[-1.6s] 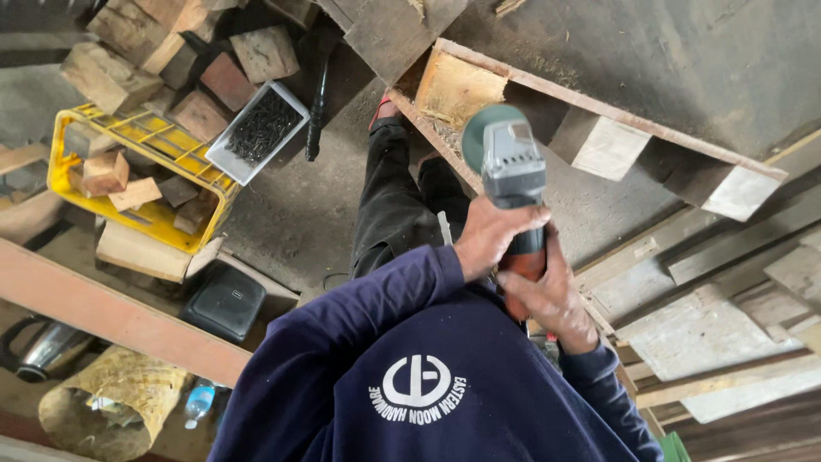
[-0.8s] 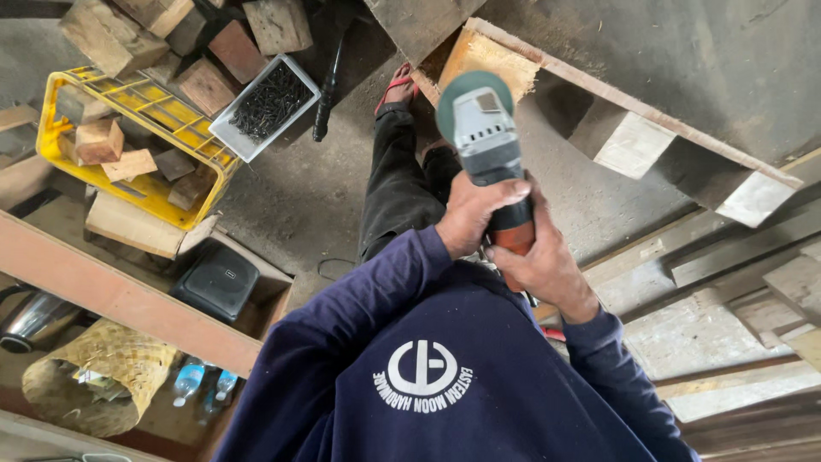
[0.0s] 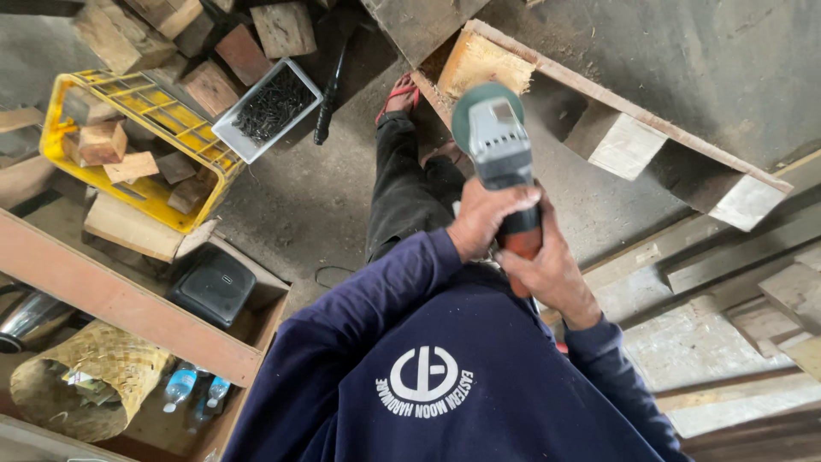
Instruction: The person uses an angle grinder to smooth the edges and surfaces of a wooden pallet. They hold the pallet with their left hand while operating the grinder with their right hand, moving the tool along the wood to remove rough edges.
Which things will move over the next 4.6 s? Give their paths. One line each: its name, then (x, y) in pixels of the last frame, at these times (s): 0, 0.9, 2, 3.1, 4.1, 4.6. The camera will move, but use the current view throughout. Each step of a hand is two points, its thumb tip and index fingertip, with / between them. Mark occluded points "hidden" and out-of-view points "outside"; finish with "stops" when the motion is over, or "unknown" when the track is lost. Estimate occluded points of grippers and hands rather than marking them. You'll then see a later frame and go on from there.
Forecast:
angle grinder: (505, 169) (510, 188) (450, 175) (483, 154) (478, 155) (451, 184)
left hand: (534, 194)/(532, 181) (536, 209)/(532, 195) (457, 211)/(458, 195) (488, 201)/(491, 193) (476, 208)/(478, 203) (476, 203)/(476, 195)
right hand: (502, 256)/(533, 188) (495, 261)/(532, 191) (397, 243)/(471, 186) (427, 244)/(483, 193) (416, 242)/(471, 196) (403, 245)/(474, 192)

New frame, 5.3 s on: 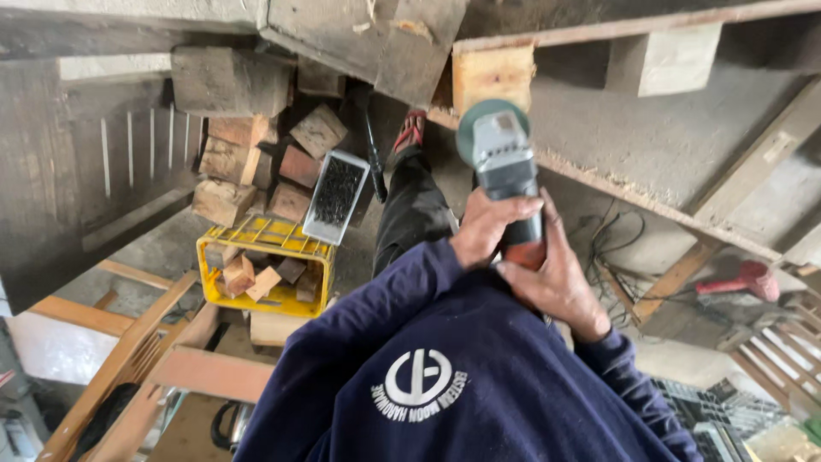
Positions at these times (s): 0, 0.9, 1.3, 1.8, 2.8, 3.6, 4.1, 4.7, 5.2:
angle grinder: (508, 180) (521, 166) (512, 130) (514, 161) (529, 171) (725, 204) (801, 154) outside outside
wooden pallet plank with three blocks: (657, 38) (657, 38) (657, 38) (657, 38) (657, 38) (657, 38) (611, 36) (635, 21) (645, 31)
left hand: (532, 201)/(532, 191) (545, 189)/(547, 175) (536, 159)/(539, 150) (544, 173)/(542, 163) (555, 193)/(551, 183) (741, 239)/(721, 206) (640, 96)/(651, 19) outside (652, 71)/outside
right hand: (500, 262)/(543, 186) (515, 246)/(555, 169) (508, 222)/(548, 142) (506, 238)/(543, 161) (520, 255)/(556, 190) (694, 233)/(717, 202) (768, 181)/(788, 146) (813, 153)/(820, 126) (790, 142)/(809, 113)

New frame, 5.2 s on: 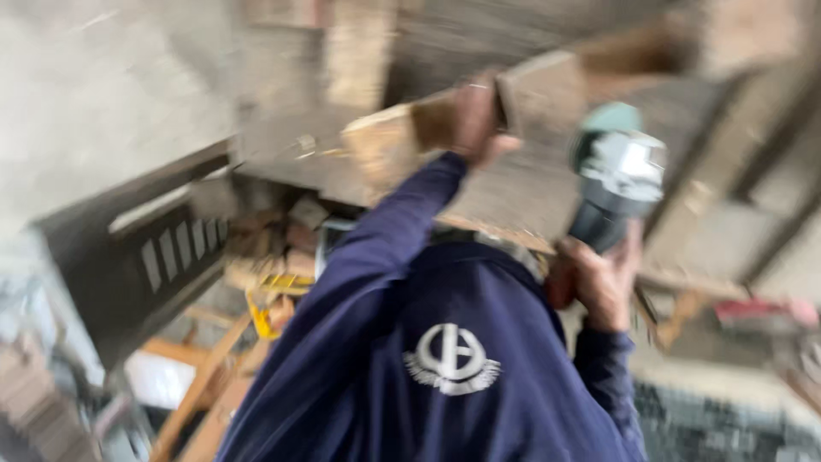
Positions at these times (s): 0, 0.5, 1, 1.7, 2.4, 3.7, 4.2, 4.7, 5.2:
angle grinder: (608, 203) (543, 213) (524, 233) (520, 228) (509, 211) (508, 200) (501, 197) (493, 202) (489, 203)
wooden pallet plank with three blocks: (544, 87) (517, 134) (479, 133) stops
left hand: (523, 140)/(496, 66) (497, 182)/(470, 121) (440, 218)/(422, 194) (546, 250)/(552, 237) (534, 245)/(539, 231) (529, 228)/(537, 218) (529, 227)/(534, 216) (519, 221)/(524, 212) (511, 219)/(518, 208)
right hand: (566, 237)/(605, 201) (516, 262)/(553, 205) (503, 270)/(525, 213) (501, 275)/(528, 222) (503, 271)/(536, 214) (502, 253)/(523, 205) (501, 256)/(528, 198) (499, 260)/(520, 205) (489, 252)/(512, 191)

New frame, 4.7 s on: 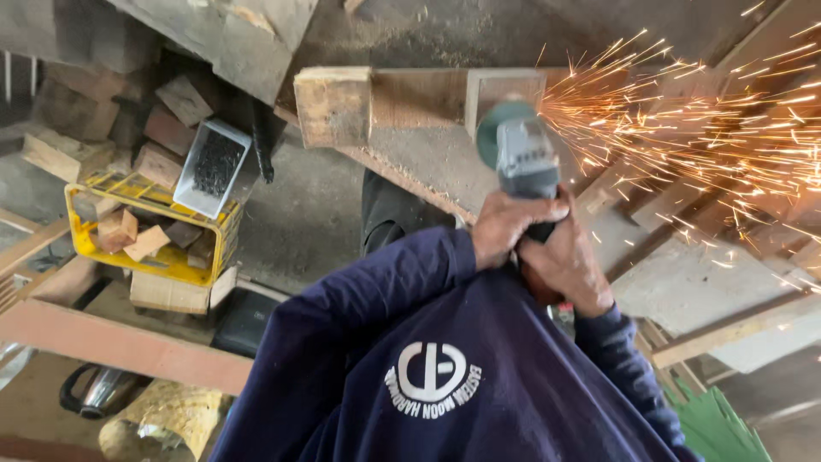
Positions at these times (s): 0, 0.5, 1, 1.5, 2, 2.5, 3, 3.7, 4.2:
angle grinder: (529, 182) (527, 182) (524, 189) (506, 168) (519, 170) (458, 160) (439, 170) (436, 197) (521, 203)
left hand: (559, 209)/(560, 201) (551, 206)/(554, 195) (551, 209)/(555, 201) (525, 215)/(544, 210) (551, 208)/(548, 179) (488, 210)/(484, 178) (471, 197)/(472, 180) (459, 230)/(460, 201) (542, 237)/(544, 213)
right hand: (520, 243)/(548, 192) (515, 234)/(553, 176) (513, 236)/(550, 179) (505, 229)/(518, 188) (485, 225)/(502, 181) (464, 210)/(469, 165) (436, 223)/(446, 177) (422, 255)/(450, 187) (501, 243)/(520, 199)

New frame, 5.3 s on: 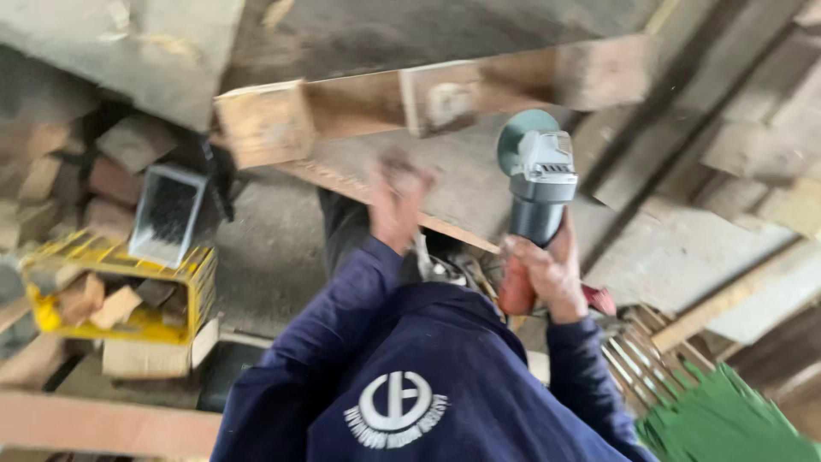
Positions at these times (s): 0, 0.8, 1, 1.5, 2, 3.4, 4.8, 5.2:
angle grinder: (539, 205) (555, 210) (560, 208) (545, 191) (534, 209) (504, 157) (487, 143) (485, 161)
wooden pallet plank with three blocks: (441, 95) (457, 76) (470, 87) (464, 108) (454, 107) stops
left hand: (428, 173)/(404, 149) (459, 109)/(407, 92) (429, 123)/(423, 90) (424, 142)/(412, 133) (425, 171)/(397, 151) (527, 185)/(525, 179) (516, 167)/(516, 162) (517, 171)/(513, 160)
right hand: (508, 240)/(530, 194) (528, 246)/(545, 214) (531, 240)/(547, 210) (514, 227)/(536, 185) (507, 246)/(531, 199) (488, 217)/(514, 159) (485, 214)/(505, 152) (483, 212)/(503, 143)

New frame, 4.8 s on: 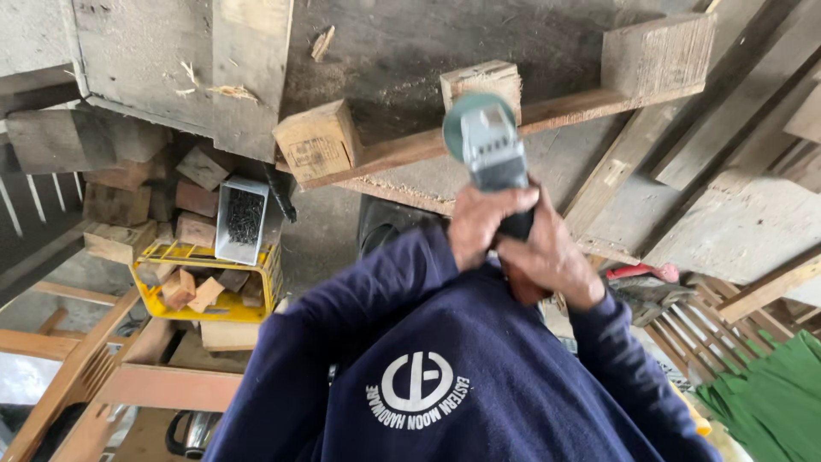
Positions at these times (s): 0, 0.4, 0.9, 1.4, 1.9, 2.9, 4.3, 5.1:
angle grinder: (499, 173) (496, 194) (500, 185) (500, 189) (528, 169) (508, 162) (607, 204) (542, 212)
left hand: (530, 197)/(531, 189) (529, 204)/(527, 188) (528, 211)/(529, 199) (531, 207)/(534, 188) (543, 195)/(545, 177) (530, 182)/(532, 165) (631, 233)/(624, 218) (570, 229)/(568, 213)
right hand: (501, 245)/(520, 178) (499, 243)/(511, 179) (504, 253)/(525, 186) (499, 244)/(530, 175) (504, 232)/(539, 163) (495, 226)/(526, 153) (586, 261)/(617, 202) (533, 264)/(555, 198)

